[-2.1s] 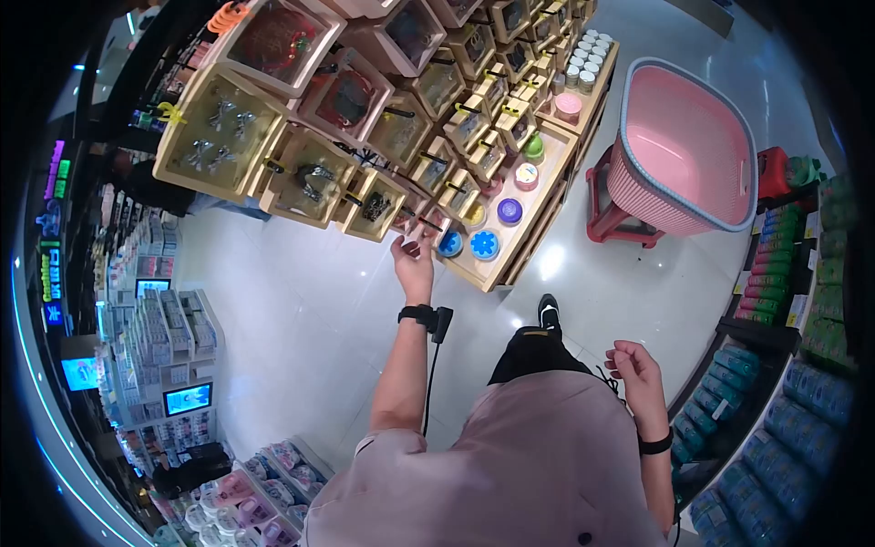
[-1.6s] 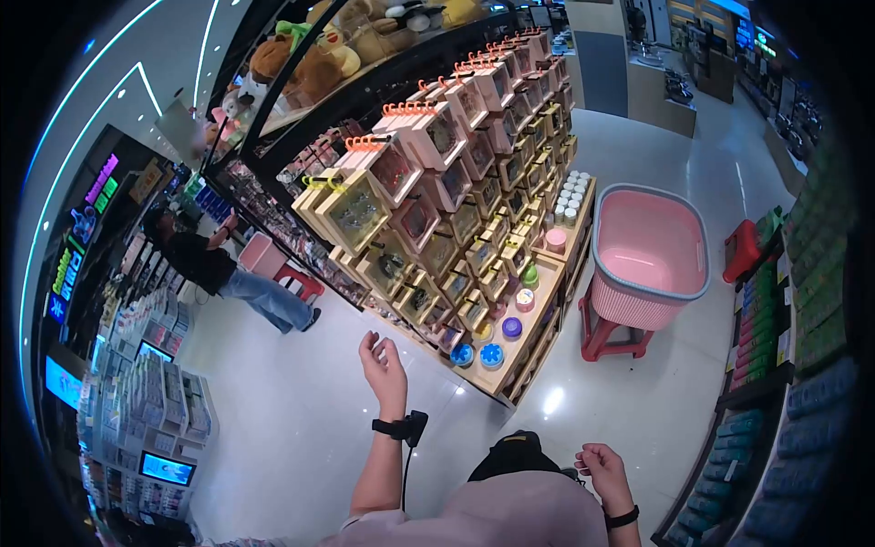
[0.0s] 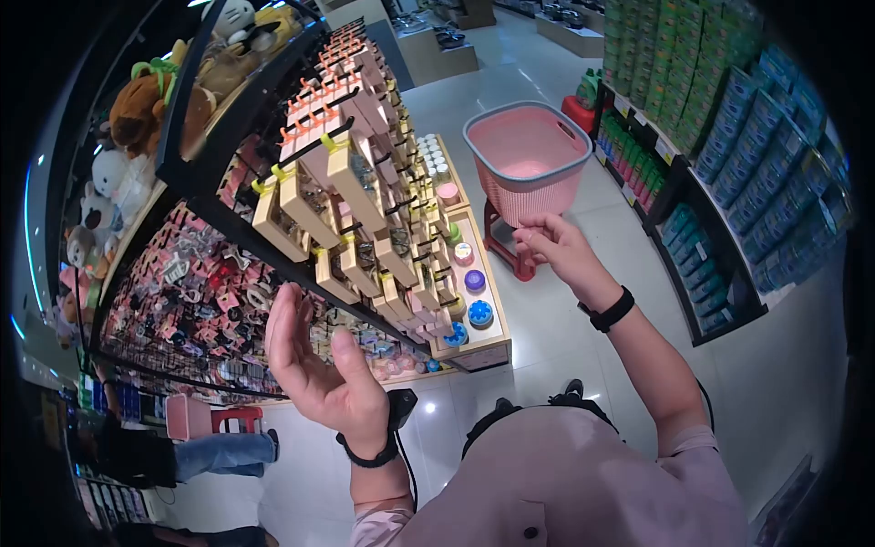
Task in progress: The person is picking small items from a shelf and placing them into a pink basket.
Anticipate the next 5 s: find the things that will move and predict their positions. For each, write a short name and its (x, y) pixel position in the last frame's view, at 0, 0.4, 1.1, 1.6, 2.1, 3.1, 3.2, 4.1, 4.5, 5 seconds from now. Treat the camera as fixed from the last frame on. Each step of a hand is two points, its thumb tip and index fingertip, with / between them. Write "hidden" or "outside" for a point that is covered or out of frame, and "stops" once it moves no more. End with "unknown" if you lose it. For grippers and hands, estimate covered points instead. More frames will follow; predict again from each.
pink basket with blue rim: (528, 161) (528, 161) (528, 161) (531, 180) (546, 188) (574, 248) (577, 246) (584, 232) stops
red plastic stool: (509, 246) (509, 246) (509, 246) hidden hidden (581, 343) (576, 336) (538, 313) stops
left hand: (334, 331)/(286, 302) (514, 323)/(508, 286) (547, 190)/(537, 174) (537, 189)/(531, 176) (551, 205)/(549, 199) (564, 298)/(566, 284) (564, 294)/(564, 278) (476, 285)/(471, 258) (383, 312)/(386, 297) (400, 318)/(401, 304)
right hand: (524, 236)/(519, 227) (580, 309)/(576, 312) (578, 246)/(576, 253) (554, 231)/(550, 236) (576, 258)/(572, 263) (595, 345)/(593, 348) (598, 344)/(597, 347) (530, 283)/(527, 279) (380, 223)/(384, 133) (357, 228)/(360, 133)

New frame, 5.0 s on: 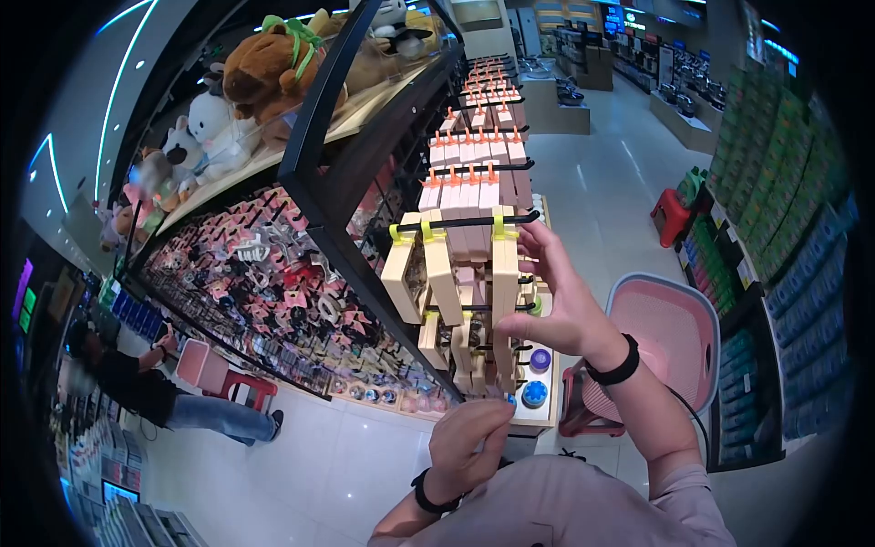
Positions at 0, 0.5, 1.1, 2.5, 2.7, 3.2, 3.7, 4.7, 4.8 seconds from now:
yellow box of silver bow clips: (505, 271) (547, 261) (588, 347) (644, 361) (661, 359) (656, 363) (615, 363) (613, 352) (613, 352)
left hand: (500, 421)/(509, 411) (517, 417)/(523, 406) (581, 409)/(585, 366) (632, 390)/(630, 364) (632, 394)/(630, 374) (594, 429)/(586, 422) (586, 451)/(573, 449) (466, 394)/(449, 376) (453, 359)/(430, 339)
right hand: (497, 328)/(523, 216) (534, 311)/(564, 205) (563, 396)/(604, 311) (660, 368)/(650, 357) (676, 361)/(670, 352) (662, 358)/(662, 359) (620, 366)/(622, 368) (616, 280)/(606, 278) (586, 290)/(575, 282)

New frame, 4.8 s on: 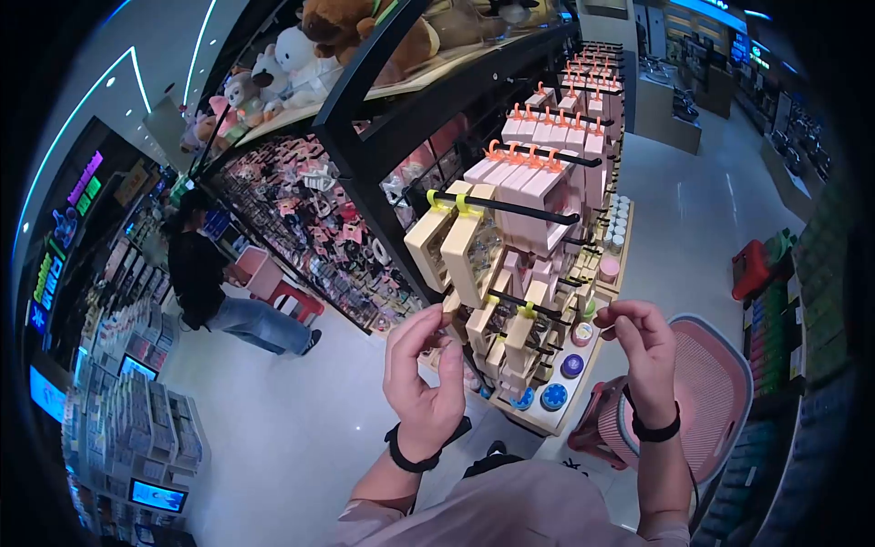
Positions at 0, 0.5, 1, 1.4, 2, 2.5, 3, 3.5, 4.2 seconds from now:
yellow box of silver bow clips: (474, 249) (484, 252) (513, 264) (524, 263) (545, 260) (630, 374) (708, 370) (654, 391) (646, 386)
left hand: (452, 343)/(435, 315) (482, 279)/(463, 263) (517, 303)/(498, 282) (523, 306)/(504, 272) (550, 319)/(528, 281) (622, 400)/(623, 375) (641, 423)/(643, 405) (553, 454)/(544, 450) (552, 467)/(542, 460)
right hand: (621, 320)/(613, 307) (581, 339)/(575, 323) (592, 343)/(587, 318) (608, 344)/(607, 313) (627, 361)/(622, 327) (662, 415)/(654, 398) (718, 391)/(706, 391) (662, 398)/(657, 403) (651, 398)/(644, 403)

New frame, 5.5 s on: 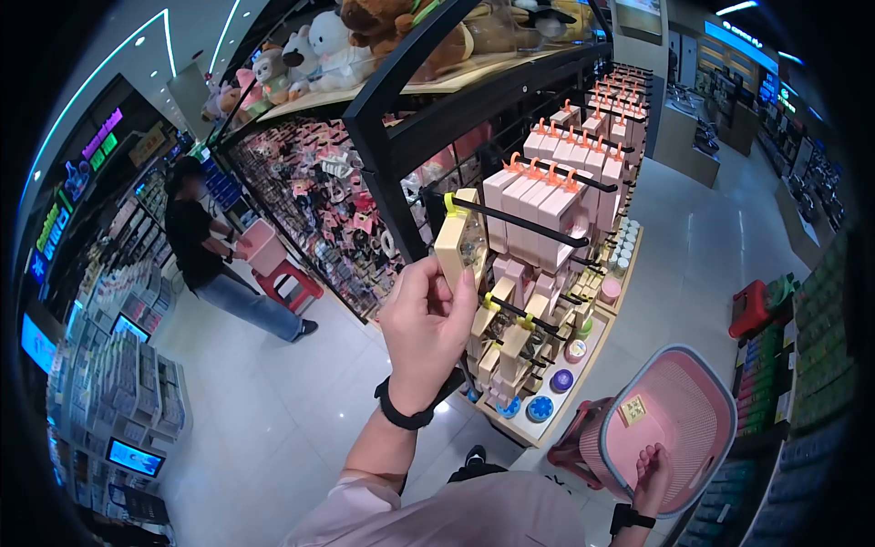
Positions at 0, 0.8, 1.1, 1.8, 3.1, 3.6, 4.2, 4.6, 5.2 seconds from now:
yellow box of silver bow clips: (462, 246) (559, 295) (559, 280) (597, 442) (635, 406) stops
left hand: (469, 274)/(452, 265) (548, 339)/(528, 308) (538, 320)/(515, 291) (570, 442)/(581, 422) (558, 464)/(548, 452) (559, 455)/(551, 441) (451, 379)/(451, 374) (477, 492)/(498, 473) (470, 483)/(499, 476)
right hand: (665, 448)/(658, 445) (646, 446)/(638, 443) (642, 455)/(634, 453) (609, 460)/(606, 443) (636, 412)/(631, 413) (644, 418)/(637, 421) (640, 381)/(638, 375) (531, 388)/(566, 338) (481, 382)/(544, 318)

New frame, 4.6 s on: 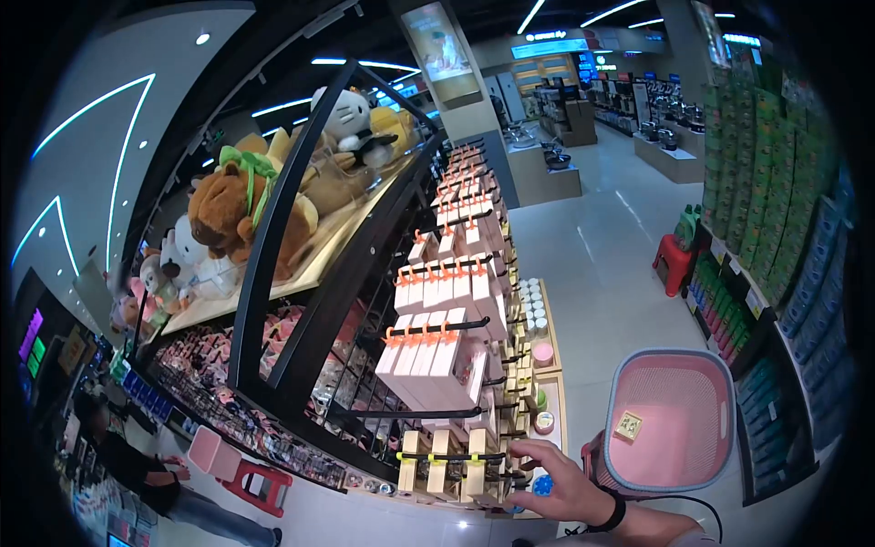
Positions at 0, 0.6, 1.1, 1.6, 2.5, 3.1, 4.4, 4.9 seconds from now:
yellow box of dark hair clips: (477, 465) (479, 469) (482, 463) (513, 470) (532, 462) (571, 465) (653, 431) (651, 435)
left hand: outside outside outside outside (498, 533)/(476, 506) (545, 465)/(549, 446) (553, 508)/(549, 510) (569, 523)/(560, 527)
right hand: (511, 503)/(516, 448) (466, 520)/(487, 448) (465, 505)/(488, 427) (492, 513)/(522, 429) (498, 498)/(544, 423) (603, 480)/(605, 445) (661, 432)/(660, 435) (656, 441)/(654, 440)

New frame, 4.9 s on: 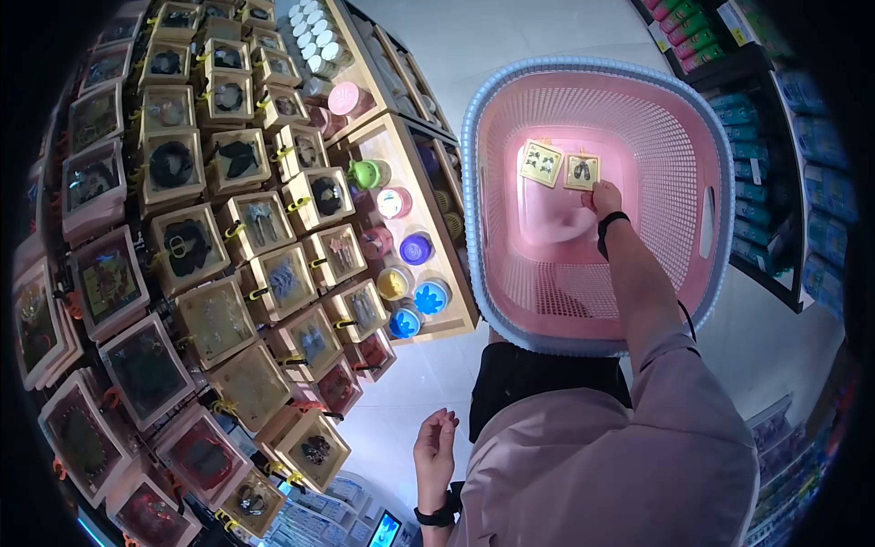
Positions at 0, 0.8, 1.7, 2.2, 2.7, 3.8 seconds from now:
yellow box of dark hair clips: (252, 501) (252, 501) (252, 501) (259, 508) (280, 535) outside
left hand: (448, 423)/(446, 413) (452, 441)/(450, 430) (287, 533)/(264, 533) (279, 528)/(272, 526) outside/(276, 543) outside
right hand: (593, 184)/(589, 184) (548, 148)/(552, 157) (514, 283)/(503, 274) (562, 346)/(552, 336) (500, 417)/(495, 398) (482, 420)/(476, 400)

